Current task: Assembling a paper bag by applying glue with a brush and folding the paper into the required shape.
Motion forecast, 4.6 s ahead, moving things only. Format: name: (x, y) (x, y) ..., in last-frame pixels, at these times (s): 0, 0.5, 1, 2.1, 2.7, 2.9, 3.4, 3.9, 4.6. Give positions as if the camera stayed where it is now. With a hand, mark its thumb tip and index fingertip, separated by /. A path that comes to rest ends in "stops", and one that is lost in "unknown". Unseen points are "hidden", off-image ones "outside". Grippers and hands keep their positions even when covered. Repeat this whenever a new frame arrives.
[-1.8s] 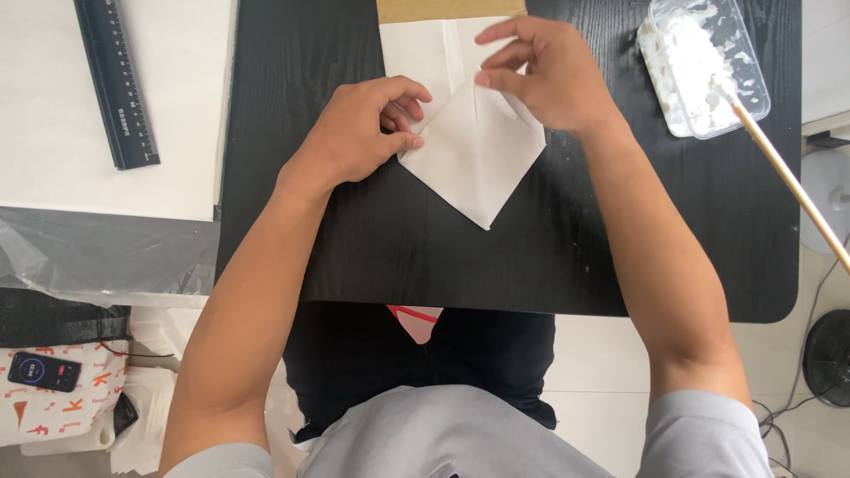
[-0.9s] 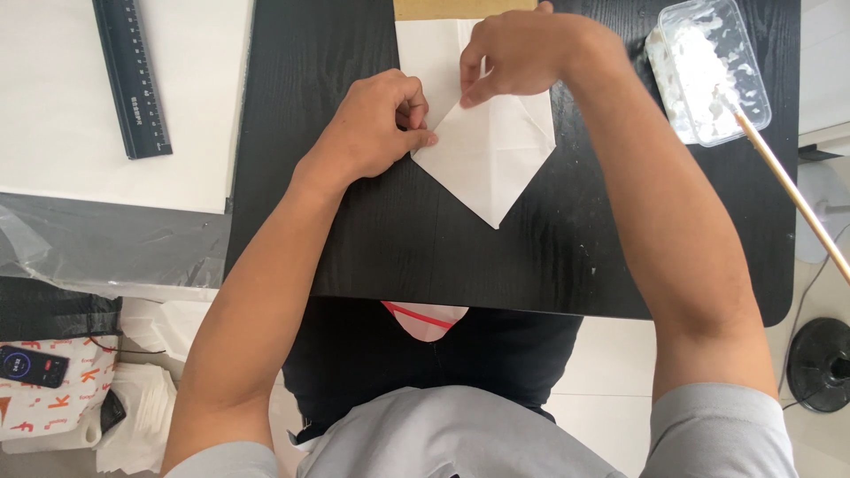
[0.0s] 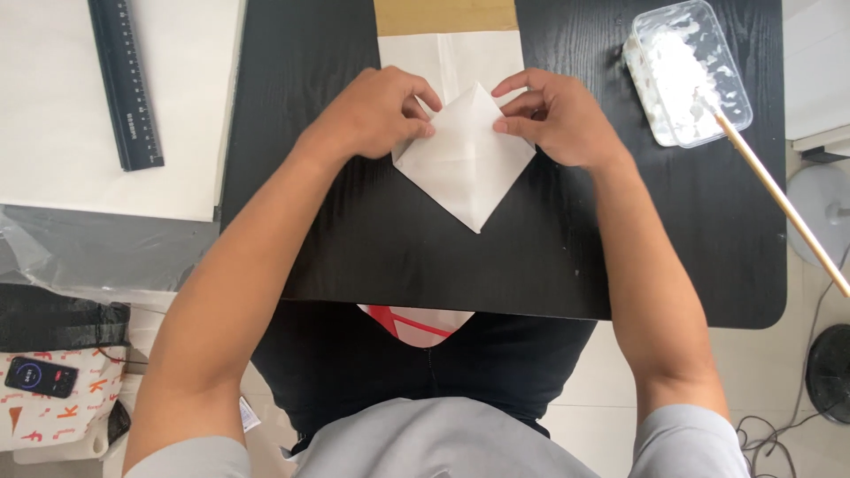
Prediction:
white paper bag with brown top: (460, 117) (453, 99) stops
left hand: (431, 130)/(438, 113) (448, 87)/(449, 80) (459, 64)/(460, 63) (452, 76)/(451, 50) (422, 106)/(423, 89) (427, 104)/(425, 99) (431, 95)/(438, 94) (433, 91)/(442, 89) (428, 102)/(418, 101)
right hand: (495, 126)/(495, 102) (485, 103)/(490, 85) (482, 89)/(486, 87) (486, 100)/(489, 74) (488, 109)/(492, 77) (486, 106)/(487, 85) (485, 100)/(491, 81) (494, 95)/(492, 87) (433, 80)/(433, 56)

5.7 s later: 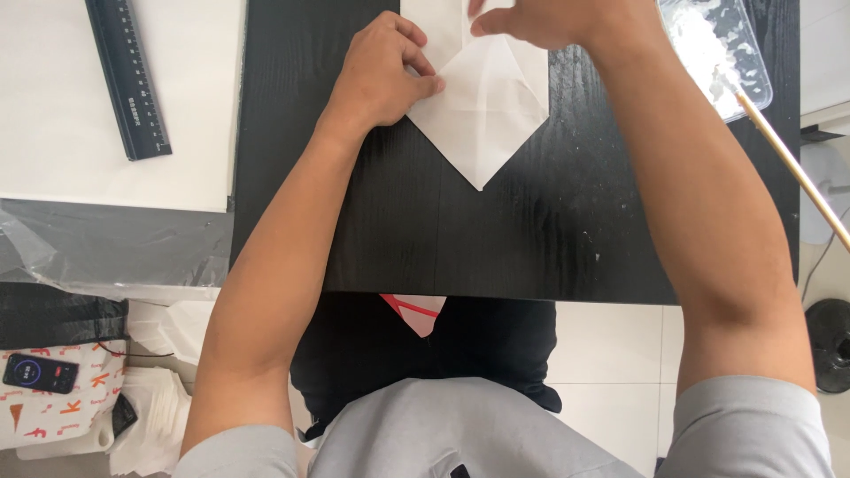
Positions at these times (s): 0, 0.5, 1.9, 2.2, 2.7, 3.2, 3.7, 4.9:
white paper bag with brown top: (475, 77) (486, 73) (489, 75) (487, 73) (485, 62) (488, 64) (486, 71) (496, 79)
wooden-handled glue brush: (789, 161) (789, 161) (789, 161) (789, 161) (789, 161) (789, 161) (789, 161) (813, 68)
left hand: (446, 85)/(435, 83) (463, 77)/(470, 54) (462, 90)/(453, 102) (448, 94)/(453, 109) (460, 109)/(470, 120) (450, 106)/(449, 109) (444, 89)/(459, 73) (453, 100)/(471, 81)
right hand: (475, 21)/(524, 9) (512, 78)/(517, 49) (524, 99)/(517, 94) (525, 116)/(504, 110) (528, 121)/(495, 125) (567, 139)/(551, 121) (785, 169)/(822, 152) outside

